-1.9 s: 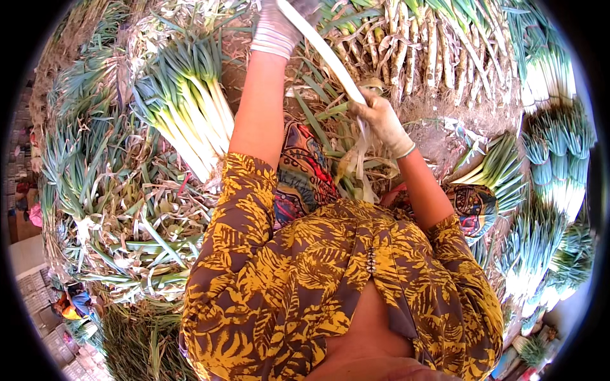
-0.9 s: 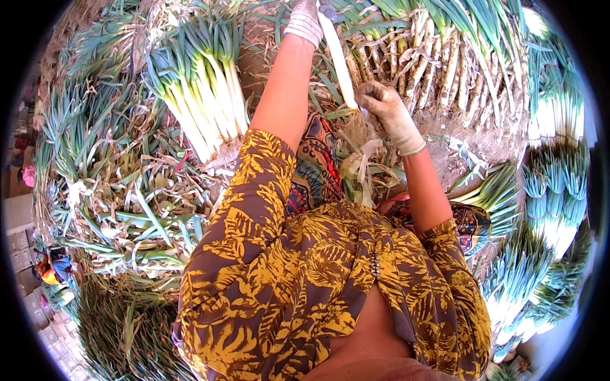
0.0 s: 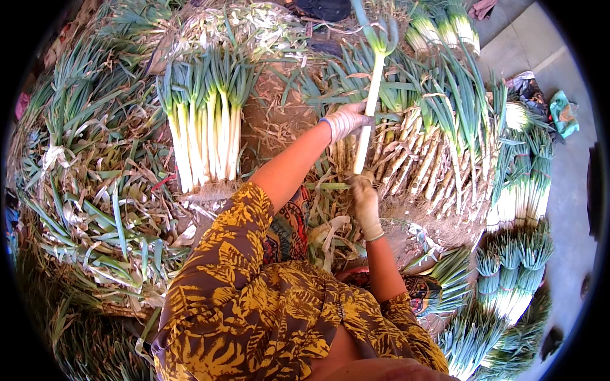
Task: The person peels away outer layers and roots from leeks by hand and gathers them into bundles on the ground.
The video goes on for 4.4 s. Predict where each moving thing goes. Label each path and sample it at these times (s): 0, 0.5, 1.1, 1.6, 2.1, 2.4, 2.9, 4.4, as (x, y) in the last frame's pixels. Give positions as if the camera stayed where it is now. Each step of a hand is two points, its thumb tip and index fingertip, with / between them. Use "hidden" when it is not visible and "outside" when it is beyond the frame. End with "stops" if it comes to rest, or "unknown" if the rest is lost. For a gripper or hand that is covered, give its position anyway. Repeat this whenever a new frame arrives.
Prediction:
leek: (377, 71) (442, 144) (235, 62) (176, 128) hidden hidden hidden hidden
leek: hidden hidden hidden hidden hidden (452, 155) (438, 142) (362, 106)
left hand: (373, 125)/(375, 111) (370, 140)/(379, 130) (224, 111)/(220, 99) (188, 151)/(183, 150) (197, 116)/(186, 104) (332, 90)/(337, 72) (393, 162)/(390, 154) (358, 86)/(360, 84)
right hand: (352, 180)/(348, 184) (484, 154)/(488, 154) (445, 196)/(440, 200) (430, 212)/(428, 219) (414, 211)/(419, 203) (448, 197)/(458, 191) (435, 178)/(438, 176) (369, 205)/(362, 204)

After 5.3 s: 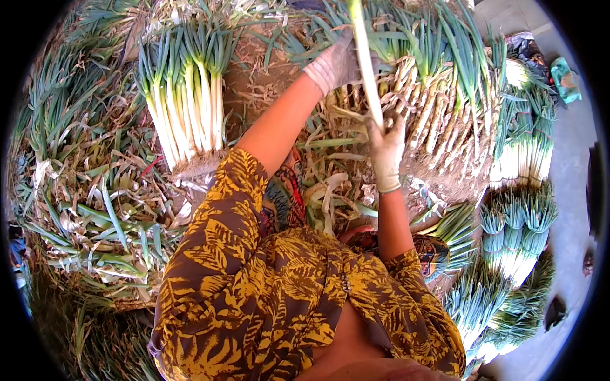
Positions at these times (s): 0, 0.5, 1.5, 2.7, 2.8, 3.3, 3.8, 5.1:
leek: (361, 38) (312, 56) (194, 69) (192, 81) (193, 84) (193, 84) hidden hidden
left hand: (359, 33)/(369, 45) (306, 26)/(311, 32) (199, 57)/(195, 57) (195, 89)/(191, 88) (196, 95)/(190, 94) (214, 107)/(205, 107) (194, 106)/(181, 99) (384, 119)/(381, 114)
right hand: (367, 121)/(386, 112) (350, 162)/(349, 159) (356, 215)/(355, 214) (352, 218)/(352, 217) (351, 218)/(351, 218) (349, 216)/(347, 216) (341, 222)/(344, 212) (459, 131)/(462, 133)

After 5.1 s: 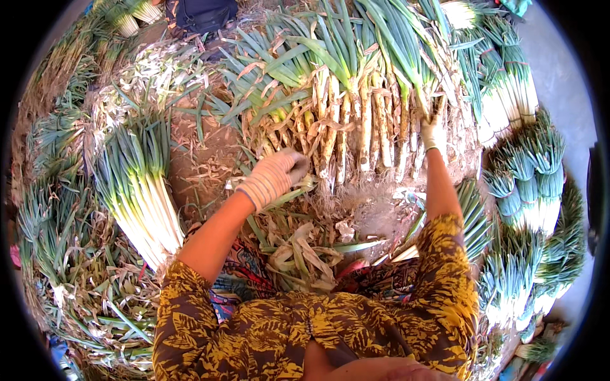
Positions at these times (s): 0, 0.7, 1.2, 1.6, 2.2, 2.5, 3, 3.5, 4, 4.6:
leek: (419, 90) (282, 144) (240, 121) (243, 121) (231, 85) (226, 81) (220, 123) (198, 116) (121, 178) (141, 198)
left hand: (298, 171)/(296, 164) (254, 120)/(264, 112) (205, 102)/(216, 99) (217, 106)/(219, 108) (286, 179)/(285, 171) (275, 174)/(279, 167) (209, 106)/(216, 112) (173, 111)/(179, 110) (113, 172)/(113, 169) (160, 219)/(152, 218)
right hand: (414, 115)/(419, 115) (270, 141)/(279, 133) (306, 257)/(306, 249) (291, 227)/(296, 233) (288, 185)/(289, 183) (274, 170)/(281, 168) (255, 187)/(253, 183) (325, 245)/(324, 246) (330, 242)/(331, 245) (321, 247)/(323, 252)

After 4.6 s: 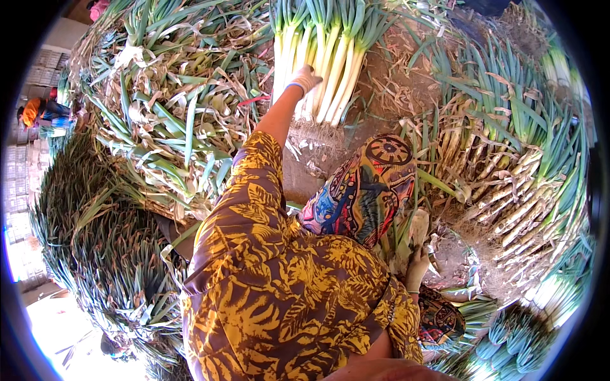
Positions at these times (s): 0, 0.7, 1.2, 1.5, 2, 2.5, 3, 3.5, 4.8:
thick leek: hidden hidden (552, 208) (552, 208) (541, 192) (544, 183) (534, 182) (519, 150) (496, 110)
left hand: (319, 79)/(309, 70) (414, 53)/(411, 33) (495, 189)/(497, 178) (494, 177)/(493, 166) (498, 172)/(497, 162) (521, 158)/(511, 148) (516, 130)/(512, 130) (508, 97)/(503, 104) (471, 50)/(483, 74)
right hand: (421, 244)/(414, 247) (410, 238)/(414, 234) (508, 207)/(513, 203) (510, 195)/(526, 193) (508, 198)/(518, 195) (500, 187)/(505, 185) (517, 142)/(524, 142) (450, 188)/(456, 190) (449, 180)/(466, 183)

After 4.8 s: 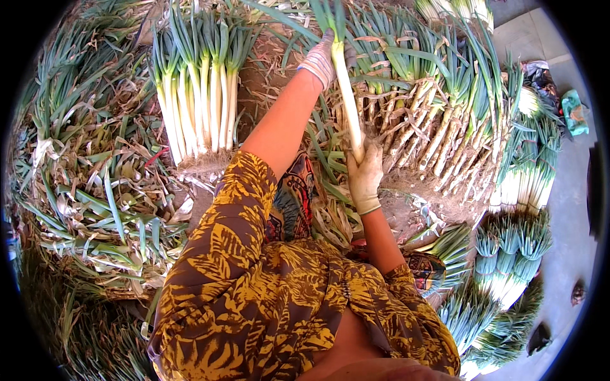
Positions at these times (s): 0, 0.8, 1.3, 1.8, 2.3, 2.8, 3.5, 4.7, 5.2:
thick leek: (339, 63) (340, 67) (330, 74) (325, 65) (353, 75) (355, 80) (351, 94) (371, 106) (373, 106)
left hand: (331, 27)/(349, 42) (327, 29)/(342, 40) (320, 30)/(327, 36) (313, 29)/(323, 35) (336, 23)/(349, 35) (349, 29)/(369, 42) (342, 31)/(352, 44) (380, 51)/(378, 47) (389, 65)/(385, 45)
right hand: (351, 147)/(368, 142) (385, 120)/(383, 125) (358, 132)/(348, 129) (368, 167)/(372, 163) (361, 110)/(350, 115) (344, 124)/(336, 127) (340, 164)/(341, 164) (341, 148)/(335, 147) (343, 141)/(339, 141)

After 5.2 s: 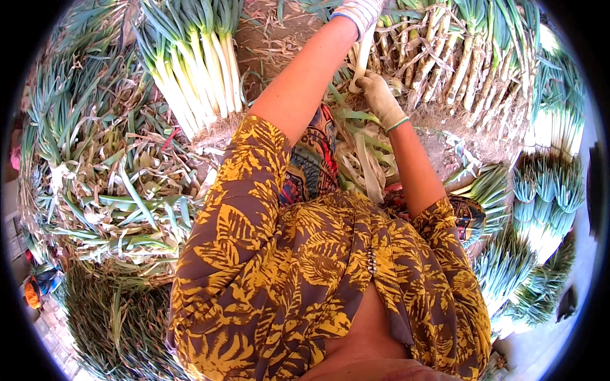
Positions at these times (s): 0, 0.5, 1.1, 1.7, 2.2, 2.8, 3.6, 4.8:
thick leek: (369, 29) (358, 25) (359, 26) (355, 28) (355, 30) (348, 28) outside (190, 61)
left hand: outside outside outside outside outside outside outside (198, 59)/(167, 59)
right hand: (357, 79)/(353, 80) (357, 89)/(349, 77) (359, 86)/(347, 78) (353, 93)/(343, 91) (360, 95)/(348, 92) (363, 94)/(350, 92) (379, 88)/(368, 83) (384, 176)/(381, 175)

